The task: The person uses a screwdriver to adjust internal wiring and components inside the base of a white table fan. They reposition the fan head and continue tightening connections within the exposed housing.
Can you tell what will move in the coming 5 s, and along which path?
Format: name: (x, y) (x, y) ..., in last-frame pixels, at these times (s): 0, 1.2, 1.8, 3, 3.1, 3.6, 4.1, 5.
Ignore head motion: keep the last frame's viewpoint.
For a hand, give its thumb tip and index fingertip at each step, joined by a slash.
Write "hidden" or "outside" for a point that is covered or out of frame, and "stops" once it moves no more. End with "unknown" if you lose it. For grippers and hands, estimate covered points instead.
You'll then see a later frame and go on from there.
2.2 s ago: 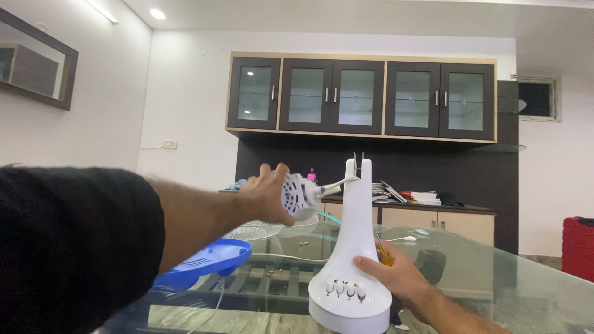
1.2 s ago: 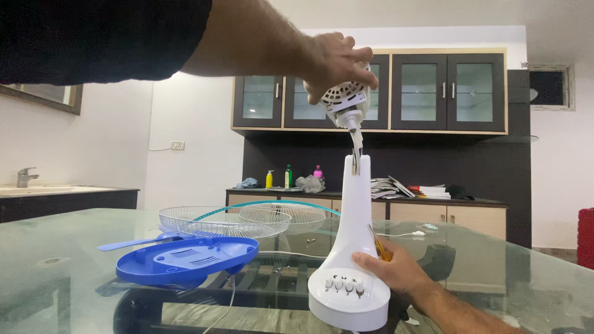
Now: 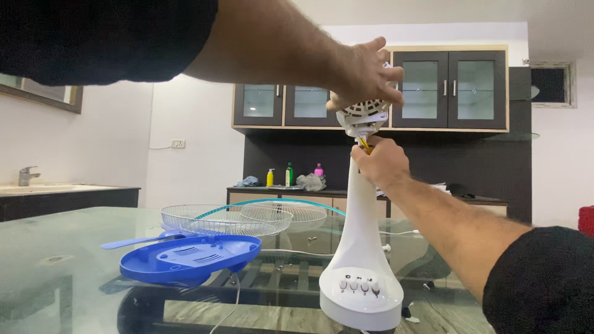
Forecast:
white table fan body with motor head: (361, 206) (364, 204) (363, 201) (366, 198) stops
yellow-handled screwdriver: (364, 144) (378, 152) (377, 147) (422, 129) (427, 127) (425, 104) (427, 105) (383, 179)
left hand: (322, 112)/(396, 110) (382, 107)/(367, 61) (378, 102)/(343, 94) (386, 103)/(356, 97) (387, 103)/(356, 97) (392, 102)/(359, 97) (389, 102)/(356, 96) (385, 103)/(354, 99)
right hand: (354, 151)/(361, 146) (357, 157)/(363, 153) (360, 156)/(367, 145) (398, 134)/(394, 144) (403, 129)/(401, 140) (413, 97)/(398, 124) (401, 106)/(418, 115) (400, 137)/(407, 163)

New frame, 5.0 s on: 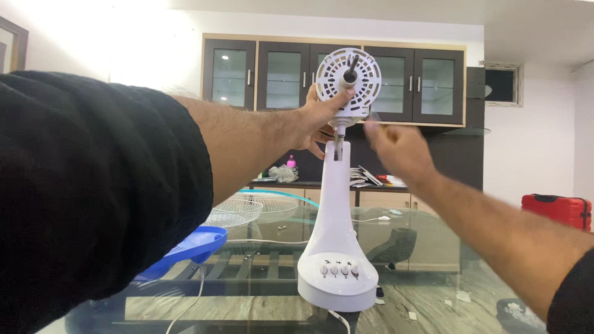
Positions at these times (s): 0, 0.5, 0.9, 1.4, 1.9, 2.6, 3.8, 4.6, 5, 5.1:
white table fan body with motor head: (336, 184) (327, 182) (323, 180) (330, 180) (335, 182) stops
yellow-handled screwdriver: (351, 167) (331, 202) (336, 196) (344, 193) (347, 174) hidden (370, 75) (369, 79) stops
left hand: (354, 92)/(325, 87) (335, 98)/(298, 77) (317, 96)/(280, 82) (330, 89)/(301, 87) (339, 88)/(315, 97) (349, 91)/(320, 88) stops
right hand: (368, 125)/(374, 152) (314, 214)/(331, 188) (315, 211)/(328, 186) (323, 198)/(339, 180) (327, 178)/(345, 160) (344, 167)/(351, 162) (353, 83)/(355, 76) stops

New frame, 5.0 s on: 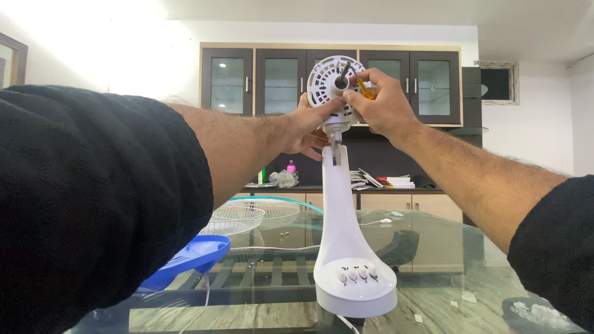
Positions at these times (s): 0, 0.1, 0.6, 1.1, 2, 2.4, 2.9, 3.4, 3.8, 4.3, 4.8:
yellow-handled screwdriver: (363, 87) (362, 87) (370, 87) (370, 87) (367, 84) (367, 85) (366, 88) (373, 104) (363, 139) (338, 189) (339, 184)
right hand: (347, 95)/(350, 85) (346, 93)/(349, 84) (353, 94)/(348, 84) (353, 95)/(348, 85) (352, 93)/(349, 88) (353, 94)/(350, 90) (351, 97)/(348, 89) (353, 106)/(353, 98) (344, 142)/(355, 139) (316, 199)/(341, 183) (317, 191)/(340, 178)

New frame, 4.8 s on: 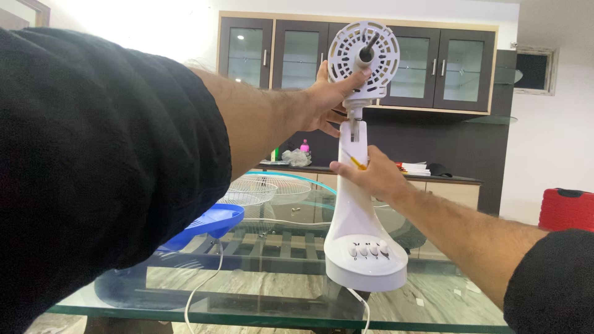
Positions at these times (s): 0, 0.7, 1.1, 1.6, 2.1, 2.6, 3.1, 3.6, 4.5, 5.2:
white table fan body with motor head: (354, 165) (354, 165) (353, 165) (355, 165) (355, 164) (355, 156) (368, 164) (372, 177) (373, 211) (370, 219)
yellow-handled screwdriver: (356, 162) (360, 144) (360, 144) (359, 167) (359, 172) (359, 165) (372, 166) (370, 176) (371, 206) (368, 213)
left hand: (368, 73)/(330, 59) (372, 73)/(336, 60) (370, 71)/(343, 68) (371, 71)/(342, 70) (371, 72)/(339, 67) (350, 65)/(315, 59) (323, 92)/(292, 89) (292, 138)/(262, 120) (284, 201)/(256, 180) (283, 230)/(261, 185)
right hand: (333, 167)/(358, 157) (338, 144)/(352, 148) (338, 145)/(353, 149) (335, 173)/(355, 168) (332, 184)/(352, 170) (341, 183)/(348, 161) (360, 188)/(373, 163) (372, 199)/(368, 165) (381, 234)/(371, 206) (382, 242)/(374, 216)

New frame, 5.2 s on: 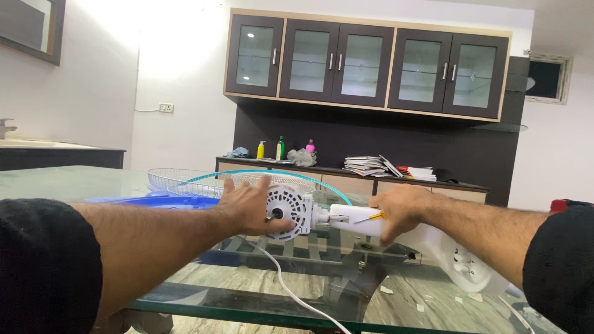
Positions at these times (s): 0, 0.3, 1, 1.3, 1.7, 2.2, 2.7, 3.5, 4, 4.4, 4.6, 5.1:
white table fan body with motor head: (376, 223) (376, 224) (377, 225) (379, 223) (386, 227) (387, 227) (387, 228) (388, 228) (382, 226) (383, 225) (374, 220) (354, 216)
yellow-handled screwdriver: (374, 216) (374, 217) (369, 210) (365, 206) (347, 202) (337, 229) (337, 232) (351, 215) (491, 220) (493, 220) (469, 223) (446, 229)
left hand: (289, 229)/(268, 183) (281, 237)/(275, 183) (282, 187)/(287, 190) (302, 195)/(300, 194) (310, 217)/(307, 196) (308, 223)/(306, 199) (309, 223)/(305, 203) (308, 222)/(306, 198) (306, 224)/(305, 198) (308, 223)/(306, 199) (301, 221)/(301, 197) (285, 214)/(280, 184)
right hand: (387, 246)/(380, 219) (386, 249)/(381, 221) (364, 237)/(372, 217) (355, 230)/(365, 210) (336, 204)/(340, 220) (328, 234)/(343, 249) (329, 237)/(342, 253) (337, 219)/(342, 228) (458, 241)/(514, 244) (470, 240)/(514, 239) (443, 239)/(482, 235) (415, 241)/(440, 222)

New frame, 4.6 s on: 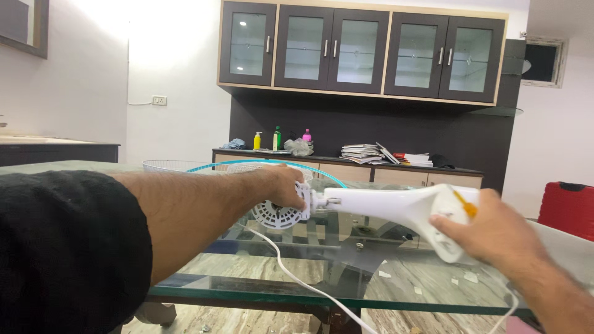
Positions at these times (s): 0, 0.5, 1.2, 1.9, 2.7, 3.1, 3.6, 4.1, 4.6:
white table fan body with motor head: (371, 204) (351, 202) (327, 195) (322, 194) (369, 202) (368, 202) (359, 199) (357, 200) (352, 200)
yellow-handled screwdriver: (465, 204) (442, 211) (389, 207) (381, 209) (451, 215) (441, 214) (400, 213) (423, 217) (396, 217)
blue oval plastic fan base: (211, 208) (211, 208) (211, 208) (135, 202) hidden hidden hidden hidden hidden
left hand: (300, 208)/(299, 185) (284, 201)/(278, 172) (251, 195)/(250, 169) (187, 217)/(189, 196) (284, 199)/(276, 179) (289, 191)/(287, 173) (283, 203)/(282, 189) (277, 205)/(278, 196) (268, 204)/(269, 201)
right hand: (439, 221)/(478, 216) (413, 223)/(437, 204) (376, 219)/(404, 199) (373, 220)/(403, 198) (438, 234)/(473, 213) (431, 231)/(467, 208) (396, 227)/(432, 204) (414, 231)/(443, 210) (388, 228)/(426, 205)

